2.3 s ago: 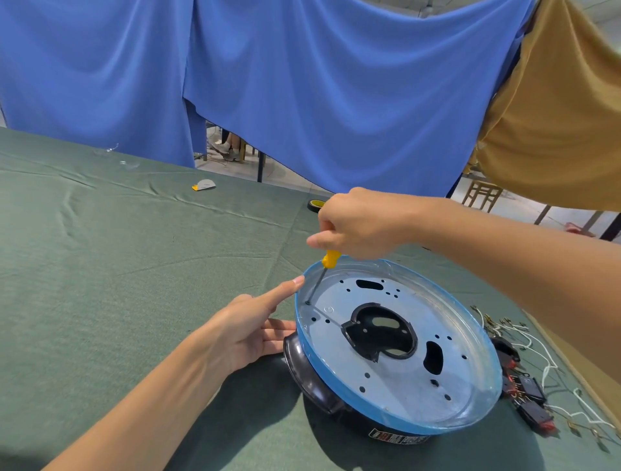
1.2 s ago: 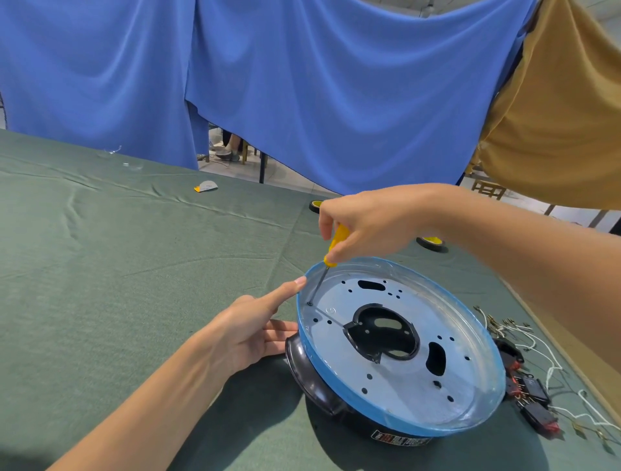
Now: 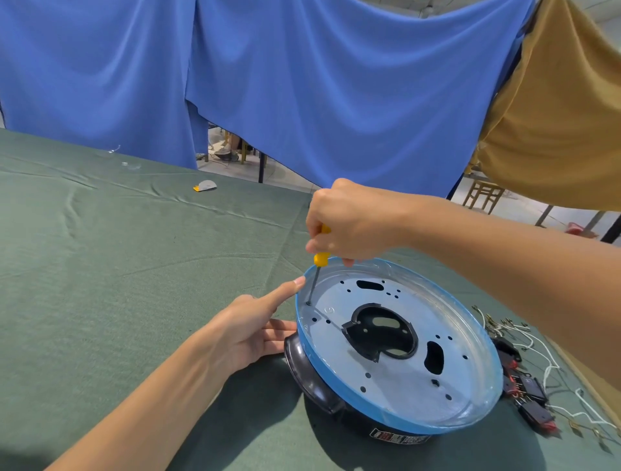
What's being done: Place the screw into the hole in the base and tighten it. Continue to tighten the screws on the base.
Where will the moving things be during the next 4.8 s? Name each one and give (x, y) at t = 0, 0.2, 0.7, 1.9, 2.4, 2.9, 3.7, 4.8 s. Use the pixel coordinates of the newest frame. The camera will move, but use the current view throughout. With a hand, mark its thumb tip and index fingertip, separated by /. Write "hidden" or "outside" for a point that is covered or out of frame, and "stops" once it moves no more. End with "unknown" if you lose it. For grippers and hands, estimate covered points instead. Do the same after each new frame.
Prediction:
round blue and black appliance base: (393, 350) (393, 350) (391, 350) (386, 348) (382, 345) (342, 279) (313, 211) (308, 283)
yellow-handled screwdriver: (321, 260) (323, 259) (328, 261) (354, 247) (390, 278) (417, 259) (402, 329) hidden
left hand: (311, 285)/(283, 301) (312, 287)/(282, 297) (312, 285)/(281, 300) (311, 281)/(292, 300) (301, 305)/(306, 307) (273, 243)/(266, 244) (267, 242)/(281, 226) (333, 311)/(314, 300)
right hand: (310, 239)/(329, 249) (321, 227)/(335, 246) (316, 237)/(350, 242) (353, 218)/(380, 253) (403, 258)/(399, 282) (442, 254)/(427, 269) (407, 330)/(421, 341) (362, 288)/(371, 287)

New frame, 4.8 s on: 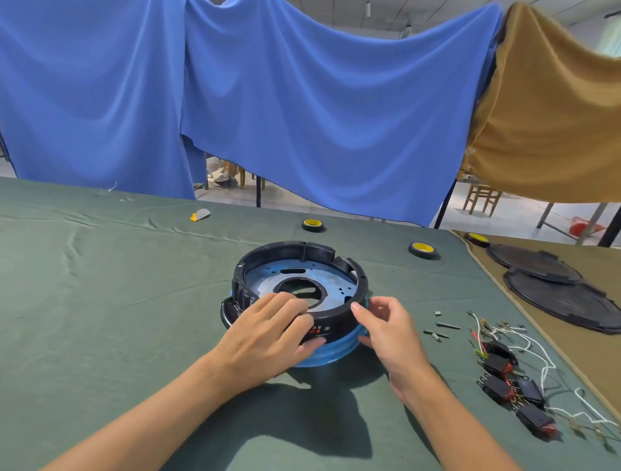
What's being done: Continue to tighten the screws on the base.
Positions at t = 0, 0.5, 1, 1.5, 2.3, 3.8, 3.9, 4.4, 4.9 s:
round blue and black appliance base: (297, 302) (274, 301) (283, 297) (306, 292) (298, 282) stops
small metal nut: (436, 338) hidden hidden hidden (347, 275) (340, 287) stops
left hand: (322, 328)/(302, 319) (351, 290)/(334, 288) (356, 293)/(337, 287) (360, 303)/(336, 302) (340, 294)/(329, 289) (339, 294)/(329, 291) stops
right hand: (351, 303)/(360, 301) (377, 309)/(365, 318) (435, 328)/(431, 326) (439, 336)/(434, 345) (351, 278)/(346, 275) (348, 283)/(340, 280) stops

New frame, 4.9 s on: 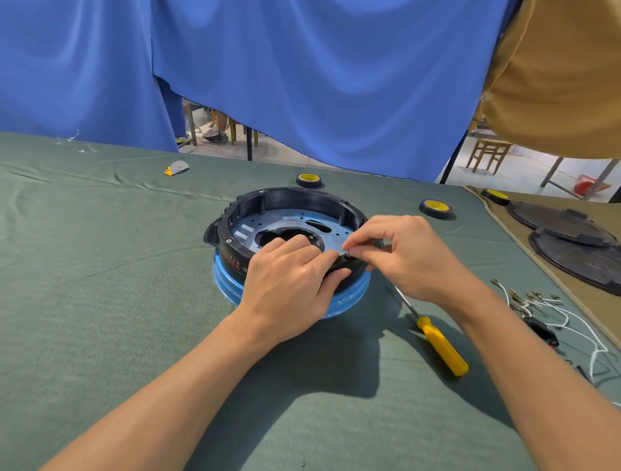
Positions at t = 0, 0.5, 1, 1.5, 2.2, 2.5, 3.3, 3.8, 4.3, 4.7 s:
long metal screw: (459, 310) (459, 310) (459, 310) (459, 310) (459, 310) (459, 310) (459, 310) (459, 310) (459, 310) (427, 312)
left hand: (342, 262)/(324, 262) (341, 261)/(325, 261) (342, 262)/(327, 261) (341, 262)/(326, 261) (340, 262)/(326, 263) (341, 261)/(324, 264) (340, 261)/(324, 264) (339, 262)/(334, 252) (340, 271)/(337, 258) (332, 280)/(332, 257)
right hand: (351, 248)/(340, 247) (349, 246)/(339, 248) (348, 248)/(337, 253) (347, 246)/(335, 252) (342, 248)/(335, 254) (341, 245)/(345, 253) (368, 241)/(339, 256) (373, 245)/(348, 249) (436, 297)/(433, 296) (442, 284)/(428, 280)

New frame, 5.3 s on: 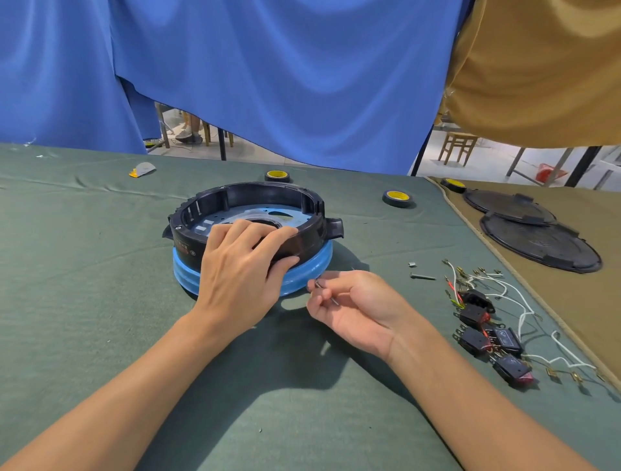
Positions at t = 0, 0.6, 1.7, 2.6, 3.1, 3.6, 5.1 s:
round blue and black appliance base: (252, 241) (258, 233) (244, 199) (275, 269) (285, 287) (300, 299) (301, 302)
long metal screw: (327, 293) (338, 278) (347, 209) (247, 222) (210, 213) (202, 234) hidden
left hand: (288, 252)/(283, 232) (292, 282)/(276, 218) (196, 92)/(190, 127) (196, 184)/(213, 214) (202, 214)/(227, 243) (220, 229)/(234, 260) (213, 226)/(238, 261)
right hand: (313, 294)/(309, 270) (324, 271)/(314, 256) (337, 203)/(323, 195) (268, 208)/(261, 196) (236, 208)/(230, 206) (228, 218)/(221, 218) (211, 237)/(217, 239)

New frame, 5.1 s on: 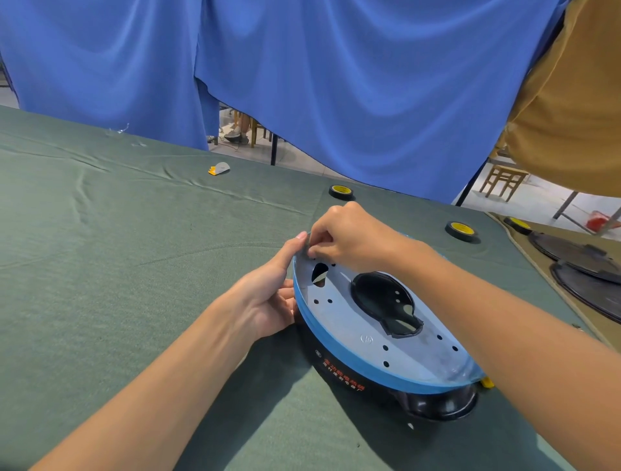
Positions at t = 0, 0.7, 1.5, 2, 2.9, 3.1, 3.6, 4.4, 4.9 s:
round blue and black appliance base: (386, 323) (386, 322) (387, 323) (387, 322) (387, 322) (388, 321) (390, 321) (388, 320) (371, 308)
left hand: (315, 237)/(323, 272) (311, 235)/(321, 272) (313, 238)/(320, 272) (314, 238)/(320, 272) (312, 239)/(318, 274) (312, 239)/(320, 273) (312, 239)/(318, 275) (312, 239)/(319, 273) (301, 236)/(305, 264)
right hand: (306, 247)/(308, 248) (303, 246)/(322, 257) (306, 250)/(313, 256) (313, 253)/(304, 254) (316, 248)/(316, 258) (307, 246)/(321, 255) (305, 247)/(307, 248) (316, 252)/(305, 253) (354, 223)/(360, 235)

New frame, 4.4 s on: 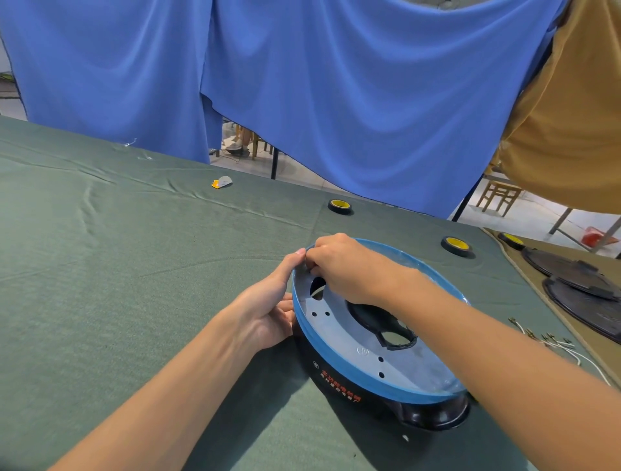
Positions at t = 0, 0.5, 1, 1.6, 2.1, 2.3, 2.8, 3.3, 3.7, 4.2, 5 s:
round blue and black appliance base: (384, 332) (369, 320) (352, 286) (348, 283) (372, 308) (383, 334) (389, 341) stops
yellow-handled screwdriver: (479, 387) (479, 387) (479, 387) (518, 331) (423, 228) (374, 216) (347, 218) stops
long metal screw: hidden (299, 269) hidden hidden hidden (320, 266) stops
left hand: (312, 252)/(318, 285) (302, 250)/(305, 277) (286, 246)/(282, 266) (284, 247)/(284, 273) (307, 246)/(308, 276) (321, 248)/(323, 277) (317, 252)/(321, 286) (315, 254)/(321, 286) stops
right hand: (315, 265)/(305, 266) (352, 238)/(358, 250) (452, 328)/(463, 342) (504, 313)/(496, 330) (402, 212)/(414, 193) (363, 202)/(364, 181) (343, 205)/(338, 180) (333, 213)/(332, 204) (346, 197)/(359, 202) (327, 204)/(351, 211) (345, 222)/(345, 225)

